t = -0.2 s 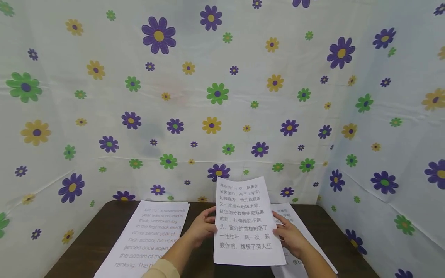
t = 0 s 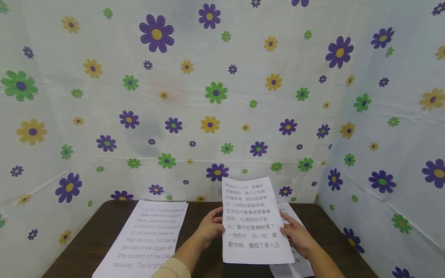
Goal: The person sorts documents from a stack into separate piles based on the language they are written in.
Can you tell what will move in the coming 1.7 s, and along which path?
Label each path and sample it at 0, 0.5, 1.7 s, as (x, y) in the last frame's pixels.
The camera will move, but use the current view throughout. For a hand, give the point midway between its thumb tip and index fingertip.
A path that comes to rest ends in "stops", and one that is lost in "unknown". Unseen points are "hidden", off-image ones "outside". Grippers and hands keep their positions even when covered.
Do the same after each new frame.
sheet of paper with Chinese text: (254, 219) (273, 223) (286, 232)
left hand: (224, 222) (244, 227) (262, 240)
right hand: (281, 224) (300, 229) (314, 235)

